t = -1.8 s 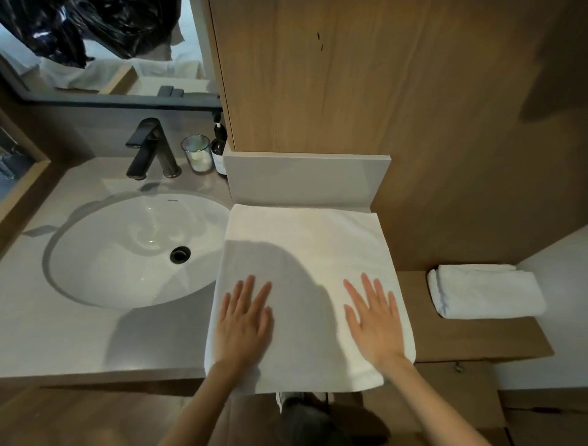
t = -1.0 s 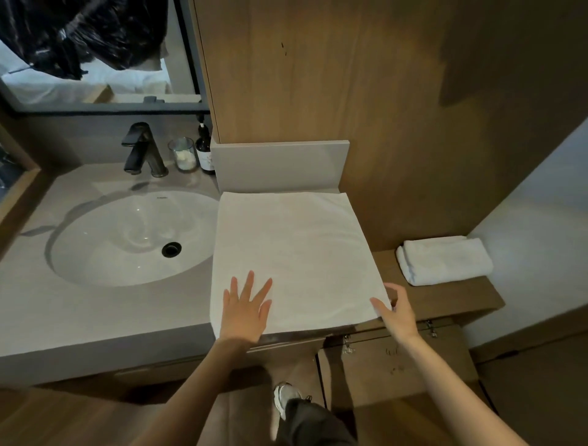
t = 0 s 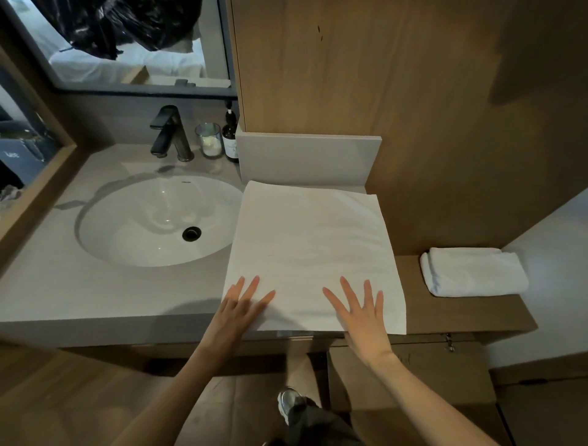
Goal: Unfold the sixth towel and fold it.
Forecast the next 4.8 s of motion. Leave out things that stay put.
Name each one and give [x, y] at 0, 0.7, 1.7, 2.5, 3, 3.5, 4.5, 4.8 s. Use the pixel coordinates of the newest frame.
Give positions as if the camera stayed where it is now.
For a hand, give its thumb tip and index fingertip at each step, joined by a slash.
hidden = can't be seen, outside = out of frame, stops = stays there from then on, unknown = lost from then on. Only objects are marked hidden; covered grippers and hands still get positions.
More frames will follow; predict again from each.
white hand towel: [314, 256] [311, 250] [312, 236] [312, 234] [312, 236] [312, 247] [315, 270] [320, 258]
left hand: [241, 331]/[268, 292] [226, 294]/[237, 287] [233, 225]/[232, 230] [265, 239]/[266, 221] [292, 254]/[290, 234] [269, 273]/[263, 248] [232, 289]/[232, 291] [239, 243]/[235, 254]
right hand: [360, 342]/[330, 288] [397, 308]/[378, 287] [389, 239]/[389, 247] [357, 247]/[356, 228] [317, 259]/[320, 235] [336, 290]/[341, 254] [392, 292]/[392, 300] [394, 257]/[405, 258]

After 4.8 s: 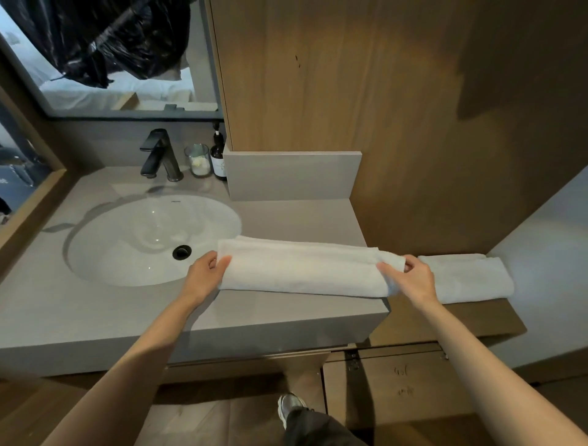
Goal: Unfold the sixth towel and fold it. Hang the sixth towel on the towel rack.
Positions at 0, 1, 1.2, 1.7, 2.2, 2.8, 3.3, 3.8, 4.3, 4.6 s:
white hand towel: [308, 269] [307, 262] [306, 263] [304, 263] [305, 274] [317, 273] [318, 184] outside outside outside
left hand: [228, 257]/[225, 268] [301, 248]/[295, 232] [296, 253]/[292, 234] [265, 254]/[254, 236] [244, 267]/[234, 248] [273, 227]/[266, 223] [406, 9]/outside unknown
right hand: [379, 265]/[389, 265] [306, 261]/[309, 243] [305, 256]/[307, 246] [346, 255]/[348, 237] [349, 268]/[352, 247] [346, 246]/[351, 220] [411, 20]/[406, 15] unknown

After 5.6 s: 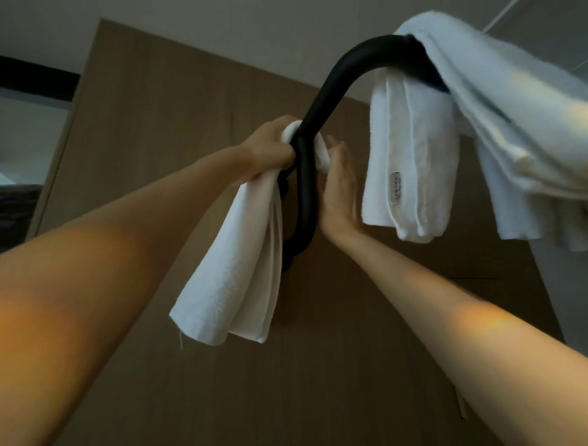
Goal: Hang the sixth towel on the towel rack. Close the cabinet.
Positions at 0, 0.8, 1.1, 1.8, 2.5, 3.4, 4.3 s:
white hand towel: [253, 239] [300, 188] [297, 187] [299, 186] [298, 174] hidden hidden
left hand: [286, 158]/[306, 134] [300, 158]/[278, 137] [305, 158]/[288, 141] [306, 168]/[291, 167] [304, 198]/[298, 196] unknown
right hand: [311, 168]/[319, 145] [337, 228]/[348, 236] [319, 244]/[324, 245] [327, 239]/[331, 198] [319, 251]/[327, 212] unknown

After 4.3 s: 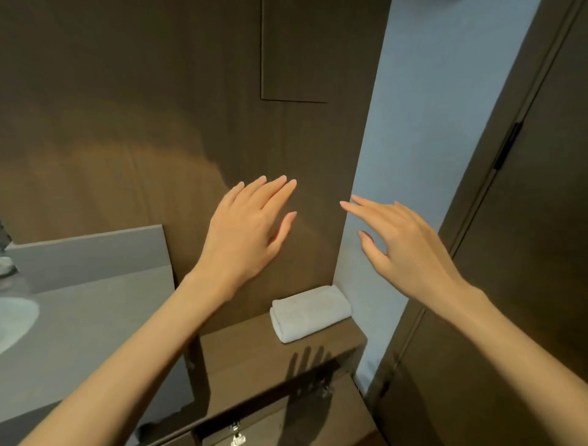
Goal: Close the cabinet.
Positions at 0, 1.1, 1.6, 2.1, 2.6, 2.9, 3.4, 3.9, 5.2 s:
wooden drop-down cabinet door: [299, 425] [299, 425] [299, 425] [299, 425] [299, 425] outside outside [309, 443] [297, 406]
left hand: [289, 213]/[287, 181] [313, 259]/[305, 242] [298, 334]/[287, 318] [280, 424]/[272, 411] outside outside outside outside [257, 403]/[256, 387]
right hand: [359, 234]/[346, 204] [345, 262]/[333, 249] [327, 325]/[314, 314] [302, 414]/[290, 406] outside/[287, 439] outside outside outside/[299, 439] [296, 384]/[292, 370]

